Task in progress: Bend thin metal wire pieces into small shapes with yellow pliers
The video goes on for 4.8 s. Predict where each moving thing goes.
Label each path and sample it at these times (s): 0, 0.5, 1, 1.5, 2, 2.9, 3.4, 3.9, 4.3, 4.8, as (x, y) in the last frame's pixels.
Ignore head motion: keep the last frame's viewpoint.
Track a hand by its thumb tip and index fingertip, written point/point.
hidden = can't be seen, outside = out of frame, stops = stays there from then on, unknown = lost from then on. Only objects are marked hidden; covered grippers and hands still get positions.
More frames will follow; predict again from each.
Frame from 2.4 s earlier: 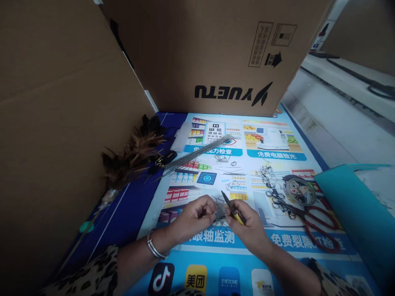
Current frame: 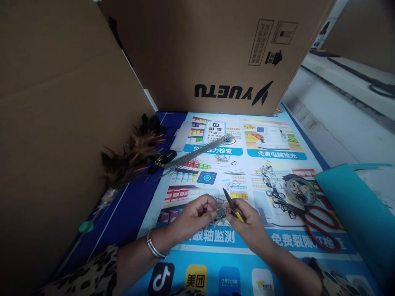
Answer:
yellow-handled pliers: (234, 208) (234, 208) (235, 208) (235, 208) (231, 210) (232, 210) (231, 210) (240, 199) (244, 195) (244, 195)
left hand: (217, 212)/(215, 212) (217, 209)/(215, 210) (215, 208)/(215, 209) (219, 217)/(218, 212) (215, 216)/(215, 214) (220, 220)/(216, 218) (217, 214)/(213, 215) (215, 206)/(214, 207) (216, 208)/(216, 211) (220, 217)/(220, 208)
right hand: (228, 214)/(226, 209) (228, 214)/(226, 208) (228, 213)/(226, 208) (228, 213)/(226, 208) (226, 219)/(225, 213) (226, 218)/(225, 213) (226, 217)/(225, 213) (234, 207)/(232, 201) (238, 202)/(237, 196) (237, 201)/(237, 196)

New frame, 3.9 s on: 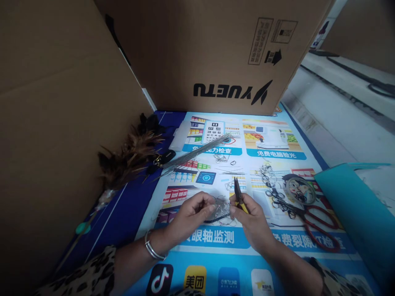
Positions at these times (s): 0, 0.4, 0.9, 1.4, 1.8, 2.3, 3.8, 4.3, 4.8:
tangled bunch of small wire pieces: (222, 209) (223, 207) (226, 208) (222, 206) (222, 206) (224, 209) (222, 212) (226, 220) (224, 217)
left hand: (214, 206)/(213, 207) (215, 208)/(215, 212) (219, 218)/(219, 209) (216, 206)/(214, 205) (214, 203)/(214, 201) (213, 206)/(217, 201) (218, 207)/(215, 203) (221, 214)/(217, 209) (220, 215)/(216, 212)

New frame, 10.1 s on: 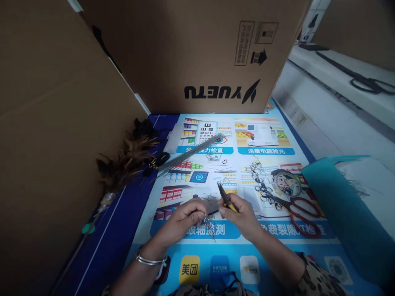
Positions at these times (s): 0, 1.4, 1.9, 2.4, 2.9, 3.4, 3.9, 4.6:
yellow-handled pliers: (226, 200) (228, 209) (225, 210) (226, 209) (226, 210) (225, 210) (227, 210) (234, 205)
tangled bunch of small wire pieces: (210, 215) (207, 209) (207, 209) (209, 210) (209, 210) (209, 210) (210, 210) (207, 205)
left hand: (204, 212)/(205, 218) (201, 206)/(202, 211) (201, 206)/(201, 212) (201, 206)/(202, 212) (202, 207)/(202, 213) (202, 209)/(200, 215) (202, 208)/(201, 214) (197, 206)/(199, 210)
right hand: (222, 209)/(221, 205) (229, 213)/(226, 206) (230, 213)/(224, 205) (230, 212)/(225, 205) (233, 211)/(225, 205) (235, 211)/(226, 206) (232, 211)/(227, 206) (232, 210)/(230, 200)

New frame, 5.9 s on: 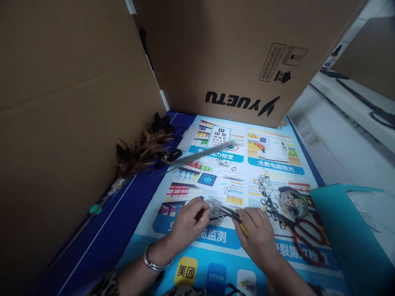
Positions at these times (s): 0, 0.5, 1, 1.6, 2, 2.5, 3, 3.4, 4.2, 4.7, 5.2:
yellow-handled pliers: (236, 216) (234, 216) (237, 194) (234, 184) (234, 186) (236, 186) (235, 189) (233, 190) stops
tangled bunch of small wire pieces: (215, 210) (216, 210) (220, 195) (216, 185) (217, 184) (217, 186) (216, 187) stops
left hand: (206, 210)/(208, 215) (208, 210)/(210, 214) (214, 188)/(214, 193) (214, 174)/(215, 179) (214, 175)/(214, 179) (214, 175)/(214, 180) (215, 175)/(214, 181) (215, 176)/(214, 181) (215, 176)/(214, 181) (214, 176)/(214, 178) (214, 175)/(214, 177)
right hand: (237, 222)/(236, 212) (237, 221)/(234, 212) (241, 199)/(239, 192) (236, 188)/(235, 183) (234, 189)/(233, 183) (235, 189)/(233, 184) (234, 192)/(233, 186) (234, 193)/(231, 187) stops

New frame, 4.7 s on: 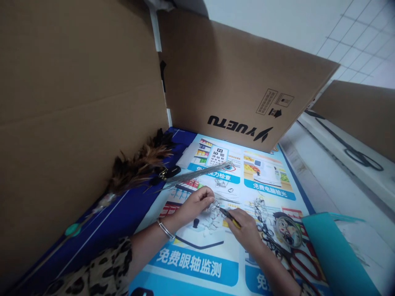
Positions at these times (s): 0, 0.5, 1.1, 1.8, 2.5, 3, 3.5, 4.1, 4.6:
left hand: (214, 198)/(213, 200) (214, 197)/(213, 199) (213, 198)/(213, 199) (215, 199)/(214, 201) (219, 216)/(217, 205) (216, 209)/(219, 203) (215, 206)/(219, 203) stops

